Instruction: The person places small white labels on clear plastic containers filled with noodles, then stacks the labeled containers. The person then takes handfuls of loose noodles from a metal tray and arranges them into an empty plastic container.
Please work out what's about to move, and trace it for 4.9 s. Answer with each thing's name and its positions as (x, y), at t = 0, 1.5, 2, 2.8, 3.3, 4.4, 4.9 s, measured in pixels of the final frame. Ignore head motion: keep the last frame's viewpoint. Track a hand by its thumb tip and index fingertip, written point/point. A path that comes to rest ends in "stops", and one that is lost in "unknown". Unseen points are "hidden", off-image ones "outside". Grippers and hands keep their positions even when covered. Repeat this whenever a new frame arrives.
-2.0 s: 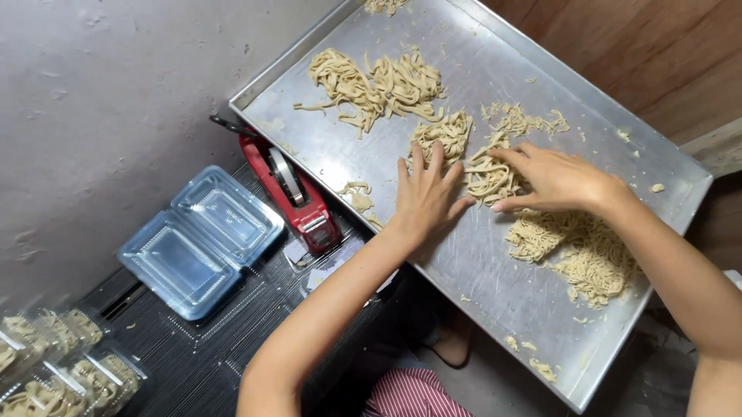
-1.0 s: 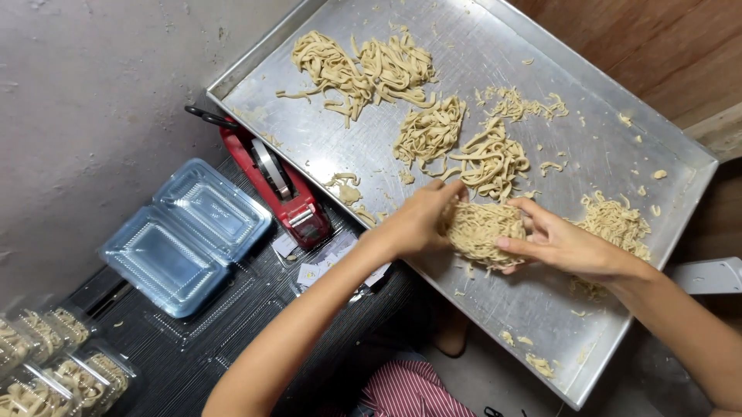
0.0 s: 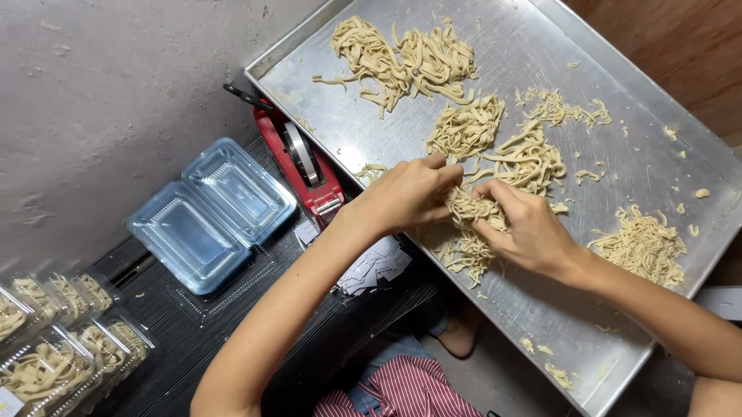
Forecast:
large clump of thin noodles: (472, 226) (455, 226) (455, 228) (457, 227) (455, 227) (431, 229) (431, 229)
handful of thin noodles: hidden hidden hidden hidden hidden (535, 100) (269, 315)
left hand: (443, 213)/(456, 184) (439, 196)/(460, 182) (433, 235)/(442, 186) (465, 188)/(470, 167) (445, 238)/(446, 187) (393, 140)/(429, 144) (214, 304)/(271, 292)
right hand: (474, 224)/(474, 203) (492, 210)/(479, 204) (464, 259)/(463, 191) (476, 214)/(474, 161) (463, 217)/(462, 194) (541, 126)/(533, 69) (266, 325)/(251, 312)

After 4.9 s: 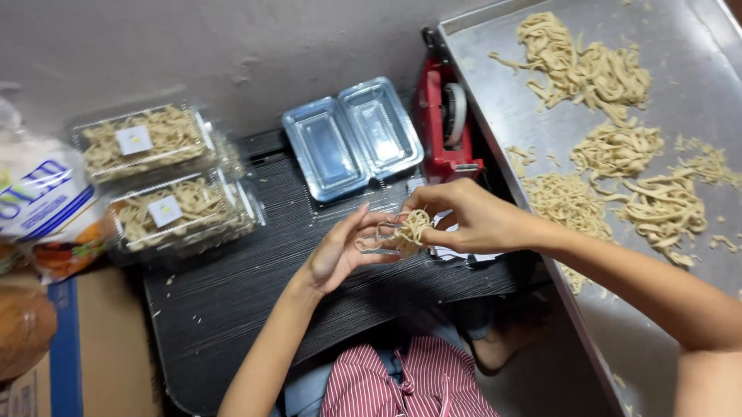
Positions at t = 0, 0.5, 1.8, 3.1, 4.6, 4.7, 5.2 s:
handful of thin noodles: (412, 229) (348, 258) (369, 242) (369, 242) (369, 242) (369, 242) hidden
handful of thin noodles: hidden hidden hidden outside outside outside (388, 235)
left hand: (365, 202)/(401, 217) (346, 249)/(348, 238) (355, 271)/(356, 256) (355, 258)/(367, 251) (593, 128)/(622, 137) (577, 115)/(613, 120) (357, 237)/(389, 212)
right hand: (422, 231)/(407, 218) (366, 240)/(362, 235) (533, 181)/(530, 169) outside outside outside (393, 233)/(394, 220)

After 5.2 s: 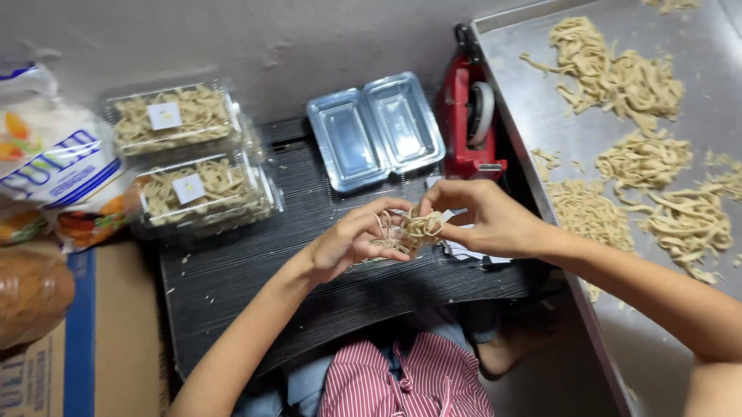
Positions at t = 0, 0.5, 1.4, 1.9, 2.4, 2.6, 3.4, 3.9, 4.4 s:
handful of thin noodles: (415, 228) (375, 241) (371, 244) hidden hidden hidden hidden hidden hidden
handful of thin noodles: hidden hidden hidden hidden hidden (630, 239) (703, 211) outside (606, 193)
left hand: (384, 229)/(416, 206) (358, 238)/(358, 233) (357, 265)/(356, 241) (368, 263)/(362, 244) (388, 255)/(375, 236) (432, 245)/(422, 224) (663, 247)/(679, 193) (640, 174)/(674, 210) (577, 156)/(609, 186)
right hand: (422, 227)/(423, 213) (396, 233)/(395, 229) (405, 246)/(391, 239) (440, 231)/(436, 222) (600, 253)/(597, 206) (612, 240)/(610, 233) (714, 212)/(719, 198) outside (622, 192)/(621, 182)

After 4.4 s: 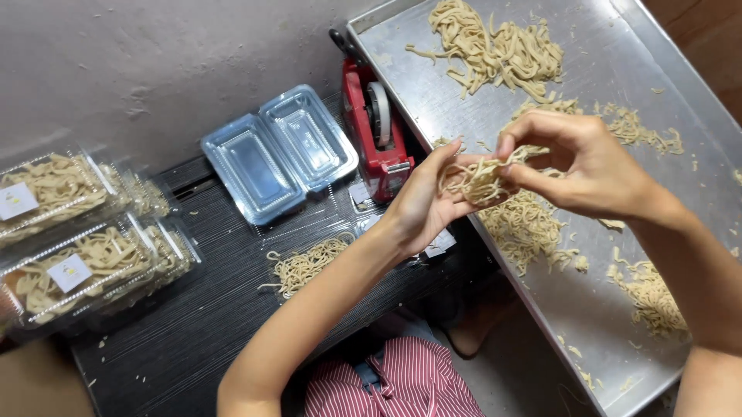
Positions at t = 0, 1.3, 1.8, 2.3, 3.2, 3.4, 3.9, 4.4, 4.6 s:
handful of thin noodles: (487, 177) (289, 264) (297, 269) hidden hidden hidden hidden hidden hidden
handful of thin noodles: hidden hidden hidden hidden hidden hidden (512, 195) (563, 158) (515, 170)
left hand: (457, 144)/(498, 165) (298, 272)/(291, 246) (264, 282)/(293, 261) (299, 279)/(294, 263) (375, 253)/(372, 240) (432, 211)/(430, 194) (485, 195)/(485, 188) (498, 160)/(531, 170) (465, 163)/(504, 172)
right hand: (500, 173)/(497, 163) (304, 271)/(309, 258) (320, 255)/(318, 256) (354, 252)/(337, 254) (489, 172)/(481, 143) (468, 202)/(458, 167) (505, 205)/(512, 183) (560, 156)/(544, 143) (511, 173)/(491, 158)

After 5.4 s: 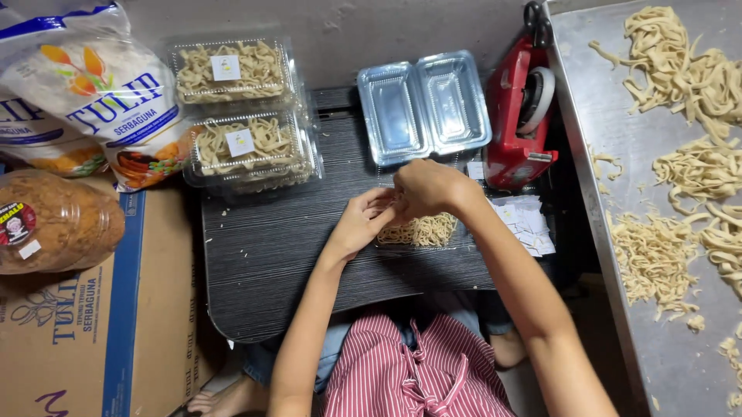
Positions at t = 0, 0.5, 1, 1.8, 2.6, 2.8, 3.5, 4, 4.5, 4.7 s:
handful of thin noodles: (400, 206) (416, 223) hidden hidden hidden hidden hidden hidden hidden hidden
left hand: (405, 206)/(402, 190) (416, 236)/(414, 219) (394, 238)/(394, 231) (426, 239)/(427, 221) (404, 232)/(414, 212) (395, 220)/(391, 197) (427, 259)/(423, 233) (525, 240)/(516, 218) (658, 268)/(675, 253) (666, 269)/(686, 246)
right hand: (402, 226)/(408, 207) (421, 231)/(413, 213) (438, 231)/(429, 219) (433, 237)/(437, 233) (471, 224)/(457, 213) (457, 232)/(439, 217) (446, 247)/(437, 237) (667, 279)/(693, 266) (694, 282)/(720, 260) (697, 278)/(731, 258)

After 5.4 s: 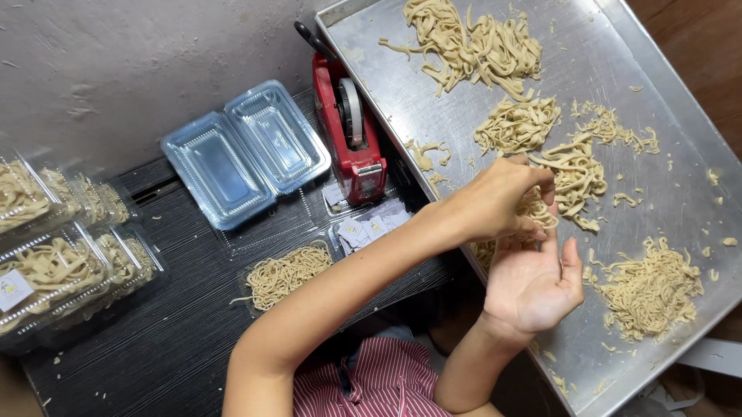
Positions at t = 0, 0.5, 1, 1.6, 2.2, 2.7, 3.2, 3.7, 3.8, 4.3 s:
handful of thin noodles: (536, 208) (541, 220) (515, 208) (508, 182) (238, 262) (223, 265) (234, 271) (227, 267) (224, 267) (229, 271)
left hand: (541, 234)/(546, 201) (554, 186)/(547, 182) (517, 177)/(535, 193) (505, 146)/(541, 156) (192, 245)/(251, 231) (176, 261)/(227, 234) (178, 261)/(246, 234) (169, 260)/(233, 232) (166, 260)/(228, 231) (170, 261)/(238, 232)
right hand: (578, 244)/(555, 209) (580, 246)/(569, 206) (601, 231)/(596, 185) (565, 230)/(541, 192) (271, 286)/(265, 257) (258, 278)/(254, 266) (252, 265)/(248, 257) (298, 267)/(303, 266) (302, 266)/(308, 265) (250, 287)/(257, 278)

